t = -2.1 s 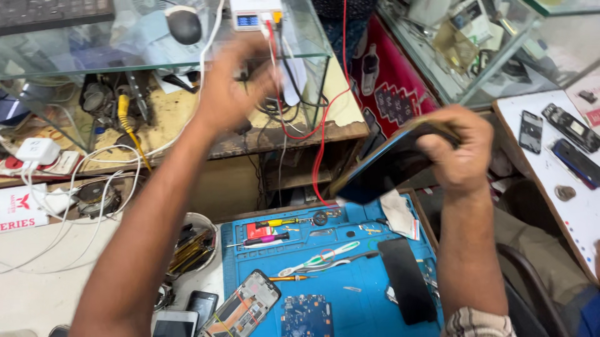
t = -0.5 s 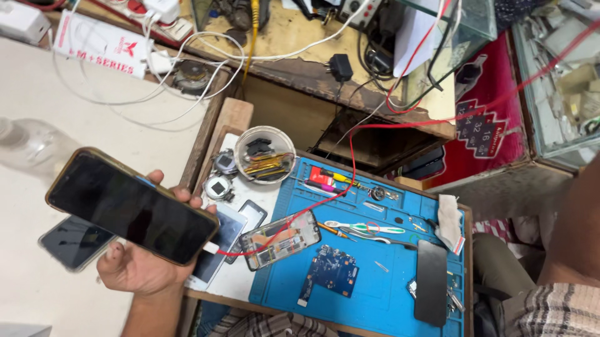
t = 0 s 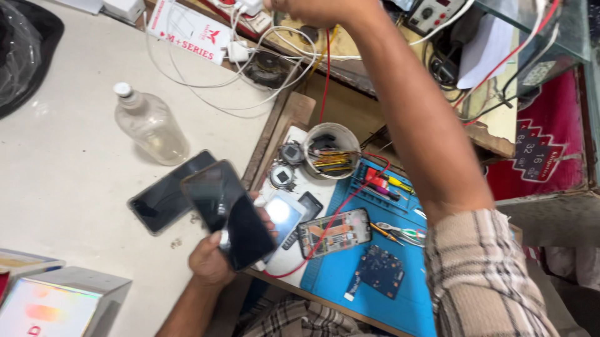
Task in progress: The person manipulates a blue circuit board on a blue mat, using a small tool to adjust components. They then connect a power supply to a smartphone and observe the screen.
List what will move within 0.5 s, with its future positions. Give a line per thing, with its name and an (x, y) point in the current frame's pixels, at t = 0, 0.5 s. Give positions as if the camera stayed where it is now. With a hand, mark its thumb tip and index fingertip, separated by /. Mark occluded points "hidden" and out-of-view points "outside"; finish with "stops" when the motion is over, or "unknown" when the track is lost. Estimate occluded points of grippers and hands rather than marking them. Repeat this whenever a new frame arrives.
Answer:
black smartphone in yellowish case: (228, 215) (220, 201)
left hand: (214, 238)/(251, 196) (215, 214)/(244, 181)

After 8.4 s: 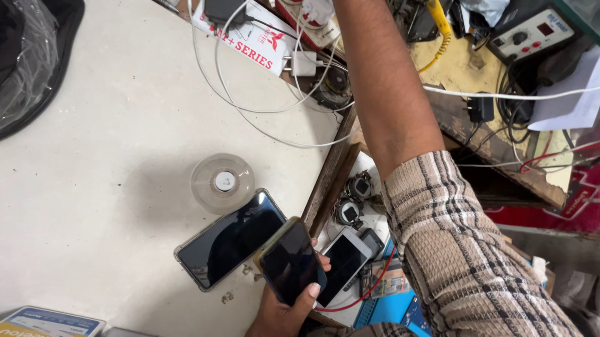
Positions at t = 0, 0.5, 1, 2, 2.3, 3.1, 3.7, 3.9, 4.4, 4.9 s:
black smartphone in yellowish case: (291, 262) (275, 255) (219, 267) (274, 260) (291, 305) outside (257, 306) (262, 288) (307, 295) (305, 336)
red power supply cable: (534, 161) hidden hidden hidden (550, 210) outside (572, 321) outside outside outside
left hand: (314, 287)/(305, 244) (291, 280)/(297, 242) (164, 292)/(236, 248) (252, 262)/(282, 232) outside/(297, 255) outside/(328, 300) outside/(280, 258) (219, 327)/(292, 258) (269, 313)/(315, 272) outside/(331, 297)

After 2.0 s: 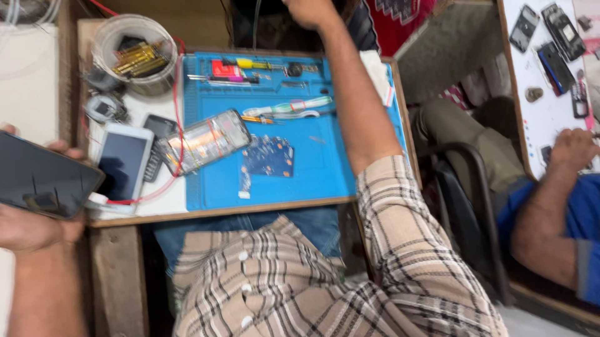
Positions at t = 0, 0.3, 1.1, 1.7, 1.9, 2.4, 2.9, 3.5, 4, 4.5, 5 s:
black smartphone in yellowish case: (42, 176) (39, 183) outside outside outside (35, 162) (34, 185) outside (49, 184) (44, 189) (10, 193)
red charging cable with white plug: (180, 140) (180, 140) (180, 140) (180, 140) (180, 140) (180, 140) (177, 120) (178, 125) (177, 121) stops
red power supply cable: hidden outside outside (356, 40) (326, 72) (242, 88) (142, 174) stops
left hand: outside/(29, 149) outside/(19, 146) outside outside outside outside/(33, 141) outside/(54, 145) outside outside/(44, 156) outside/(49, 156) outside/(30, 144)
right hand: outside outside (390, 43)/(399, 22) (456, 132)/(463, 108) (430, 187)/(436, 136) (276, 207)/(283, 183) (136, 218)/(133, 197) (154, 223)/(162, 220) (123, 217)/(128, 212) (108, 217)/(113, 213) (122, 218)/(130, 213)

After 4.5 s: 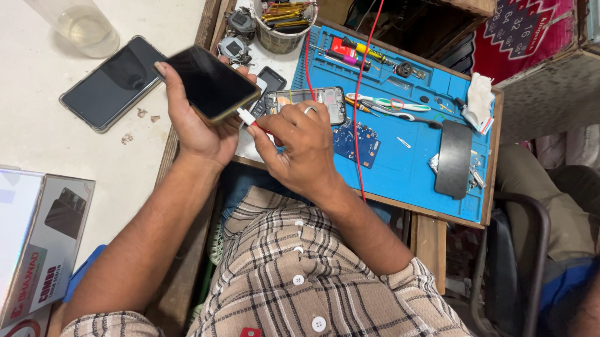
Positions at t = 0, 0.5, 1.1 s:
black smartphone in yellowish case: (208, 84) (191, 75) (198, 70)
left hand: (155, 66)/(221, 59) (165, 79)/(214, 43) (145, 69)/(216, 41)
right hand: (252, 130)/(257, 128) (257, 136)/(265, 135) (264, 156)/(272, 140)

